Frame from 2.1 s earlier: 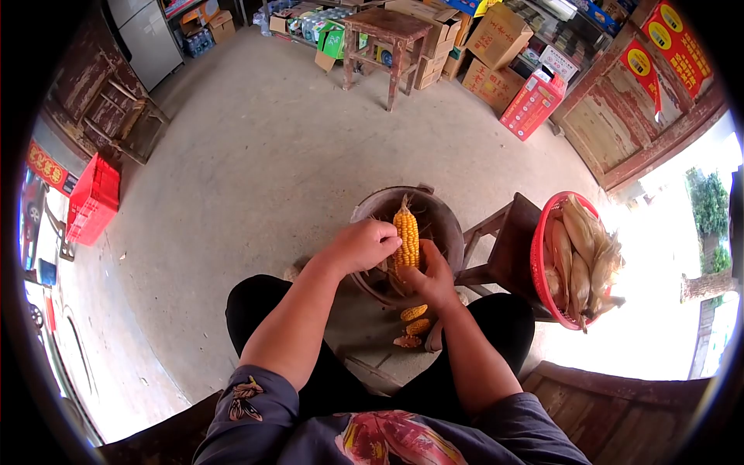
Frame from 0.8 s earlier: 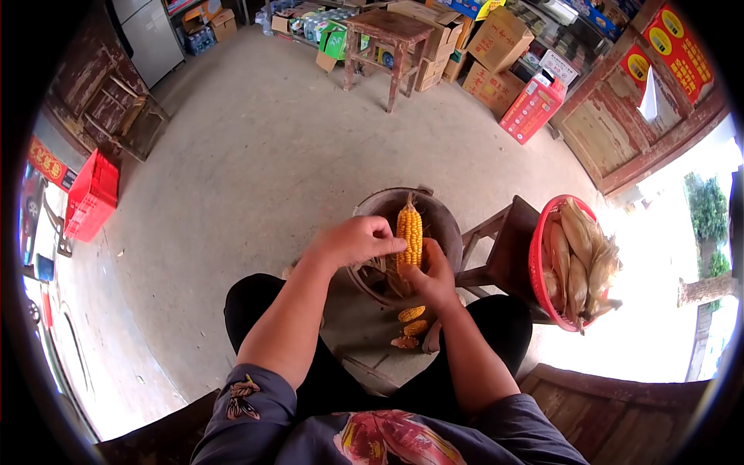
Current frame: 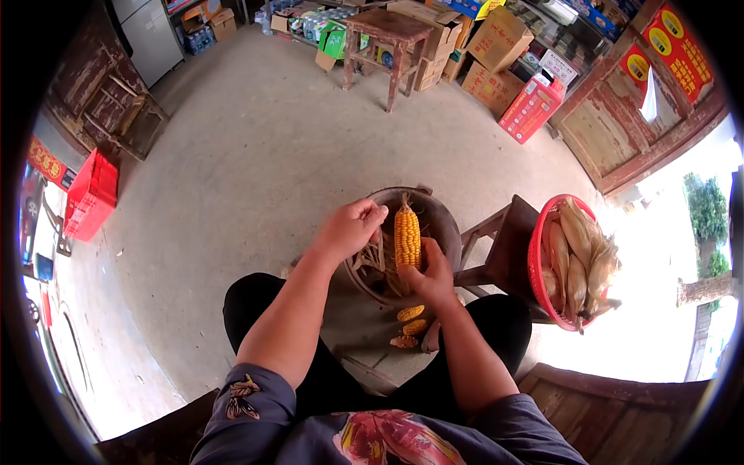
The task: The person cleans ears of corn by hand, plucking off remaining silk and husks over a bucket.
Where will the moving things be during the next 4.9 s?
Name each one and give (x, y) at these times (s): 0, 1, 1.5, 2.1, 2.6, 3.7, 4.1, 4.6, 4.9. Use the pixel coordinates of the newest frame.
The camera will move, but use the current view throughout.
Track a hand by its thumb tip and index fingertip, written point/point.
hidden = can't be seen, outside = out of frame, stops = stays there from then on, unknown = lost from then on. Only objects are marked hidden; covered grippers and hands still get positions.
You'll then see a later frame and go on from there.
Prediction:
husked yellow ear of corn: (407, 241) (409, 247) (407, 249) (409, 251) (415, 252) (414, 253) (412, 254) (421, 252) (426, 251)
left hand: (381, 209)/(379, 221) (388, 205)/(385, 205) (396, 216)/(398, 217) (379, 222)/(382, 220) (419, 249)/(416, 234) (398, 227)/(397, 224) (399, 231)/(391, 228) (395, 222)/(394, 219) (409, 245)/(406, 241)
right hand: (402, 266)/(414, 242) (408, 266)/(405, 242) (400, 267)/(398, 247) (406, 272)/(398, 249) (406, 261)/(402, 248) (401, 263)/(405, 245) (398, 263)/(409, 248) (416, 261)/(411, 243) (427, 262)/(415, 239)

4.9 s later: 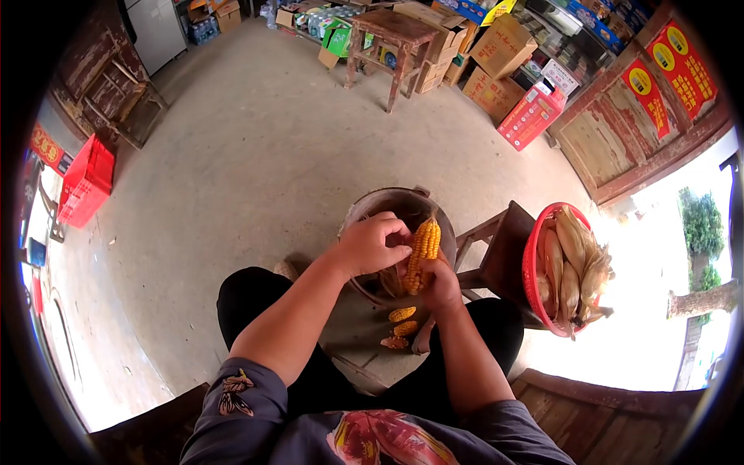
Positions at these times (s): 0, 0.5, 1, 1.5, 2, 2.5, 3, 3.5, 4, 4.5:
left hand: (408, 245)/(404, 241) (406, 242)/(396, 242) (415, 246)/(401, 244) (390, 217)/(382, 220) (393, 236)/(385, 235) (415, 250)/(415, 233) (407, 237)/(406, 232) (410, 240)/(405, 227) (400, 228)/(394, 227) (403, 227)/(388, 225)
right hand: (424, 263)/(413, 239) (411, 271)/(404, 243) (426, 263)/(413, 243) (417, 270)/(402, 246) (420, 273)/(400, 254) (442, 239)/(406, 243) (438, 237)/(401, 242) (440, 233)/(400, 236) (432, 235)/(395, 242) (439, 232)/(404, 235)

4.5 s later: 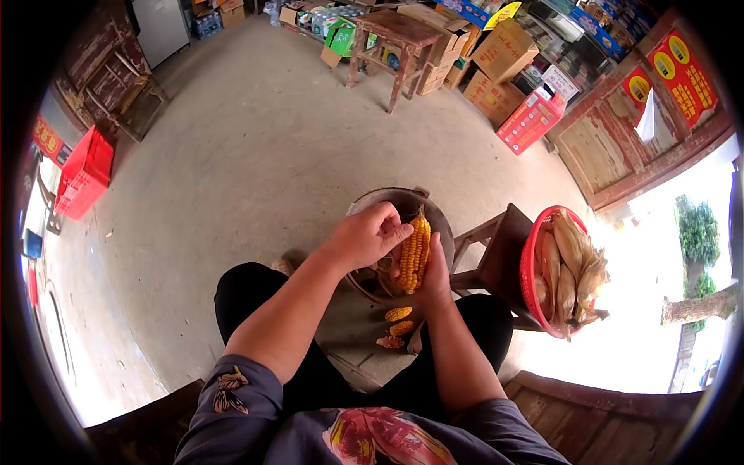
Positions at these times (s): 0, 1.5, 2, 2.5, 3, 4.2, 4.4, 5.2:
husked yellow ear of corn: (415, 252) (416, 253) (386, 225) (391, 227) stops
left hand: (404, 225)/(390, 223) (426, 254)/(425, 247) (382, 202)/(394, 201) (391, 209)/(397, 207) (400, 218)/(400, 212) (404, 229)/(395, 213) stops
right hand: (439, 232)/(405, 234) (447, 231)/(399, 240) (402, 234)/(412, 231) (407, 233)/(410, 233) (416, 224)/(422, 224) stops

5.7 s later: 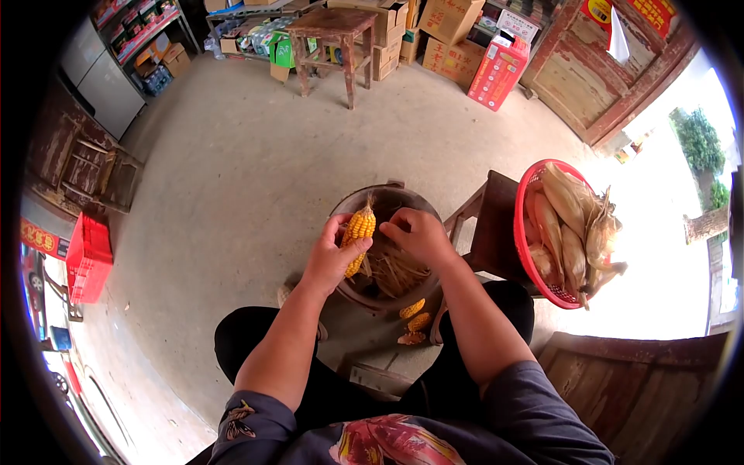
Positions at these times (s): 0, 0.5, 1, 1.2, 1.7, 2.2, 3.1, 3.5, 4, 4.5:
husked yellow ear of corn: (358, 239) (360, 234) (357, 239) (359, 241) (368, 248) (357, 234) (348, 255) (350, 248) (375, 263) (388, 275)
left hand: (369, 237)/(355, 218) (374, 244)/(358, 220) (355, 228)/(363, 218) (358, 227)/(364, 218) (376, 242)/(375, 226) (370, 242)/(361, 221) (357, 254)/(359, 234) (356, 241)/(357, 229) (381, 274)/(382, 257) (391, 281)/(393, 273)
right hand: (387, 225)/(394, 229) (383, 230)/(388, 230) (385, 226)/(389, 225) (383, 227)/(384, 222) (389, 217)/(391, 221) (388, 228)/(397, 228) (370, 249)/(376, 250) (399, 242)/(410, 222) (412, 283)/(406, 274) (420, 292)/(415, 293)

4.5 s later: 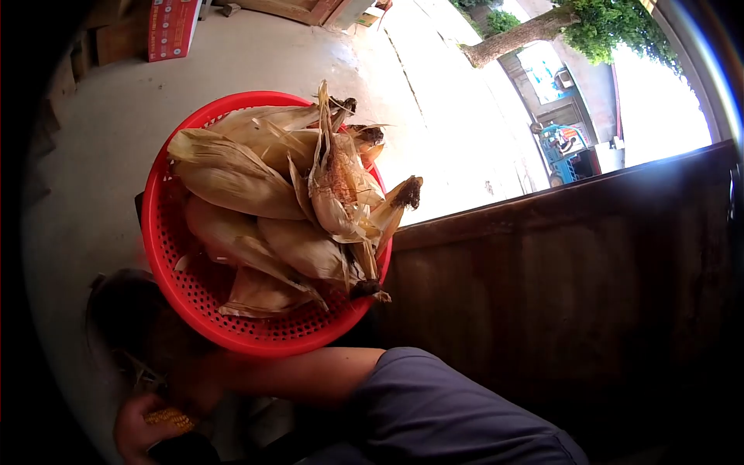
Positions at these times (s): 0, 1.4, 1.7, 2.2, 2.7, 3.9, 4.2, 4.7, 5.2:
husked yellow ear of corn: (170, 420) (118, 419) (124, 423) (129, 426) (133, 427) (132, 428) (132, 432) (126, 429) (130, 420)
left hand: (176, 428)/(170, 405) (130, 419)/(105, 412) (134, 423)/(109, 415) (128, 425)/(112, 403) (131, 427)/(116, 400) (125, 426)/(115, 403) (113, 426)/(112, 404) (108, 422)/(108, 404) (133, 419)/(114, 400)
right hand: (201, 417)/(199, 410) (122, 417)/(119, 405) (123, 410)/(124, 404) (121, 384)/(122, 378) (119, 394)/(116, 391) (126, 374)/(132, 369) (123, 409)/(117, 399) (148, 391)/(145, 385) (128, 406)/(128, 399)

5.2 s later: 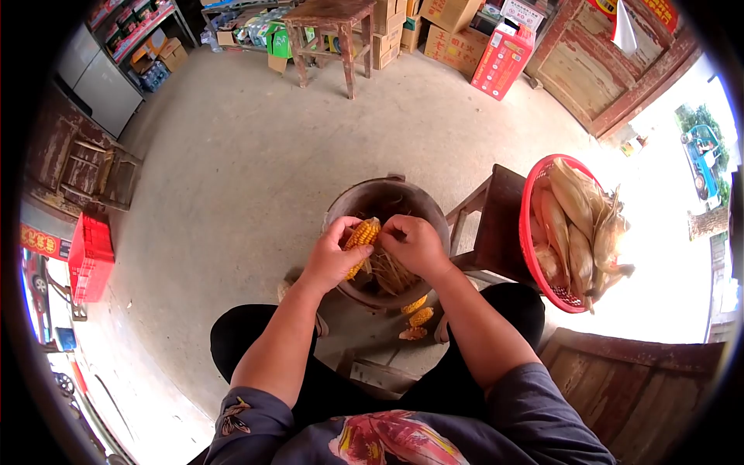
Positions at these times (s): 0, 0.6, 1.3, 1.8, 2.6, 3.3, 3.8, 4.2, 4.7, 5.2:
husked yellow ear of corn: (360, 243) (349, 242) (354, 246) (345, 240) (354, 241) (354, 243) (358, 241) (354, 241) (361, 245) (361, 245)
left hand: (370, 244)/(363, 224) (342, 221)/(357, 219) (346, 221)/(361, 222) (337, 217)/(351, 213) (344, 221)/(357, 216) (344, 221)/(357, 215) (350, 223)/(362, 217) (344, 220)/(356, 215) (360, 228)/(364, 221) (367, 237)/(361, 220)
right hand: (383, 235)/(387, 234) (377, 243)/(379, 237) (373, 242)/(376, 240) (362, 259)/(364, 259) (380, 246)/(382, 244) (372, 239)/(375, 239) (383, 249)/(389, 247) (380, 238)/(381, 227) (377, 241)/(380, 237) (385, 234)/(389, 228)

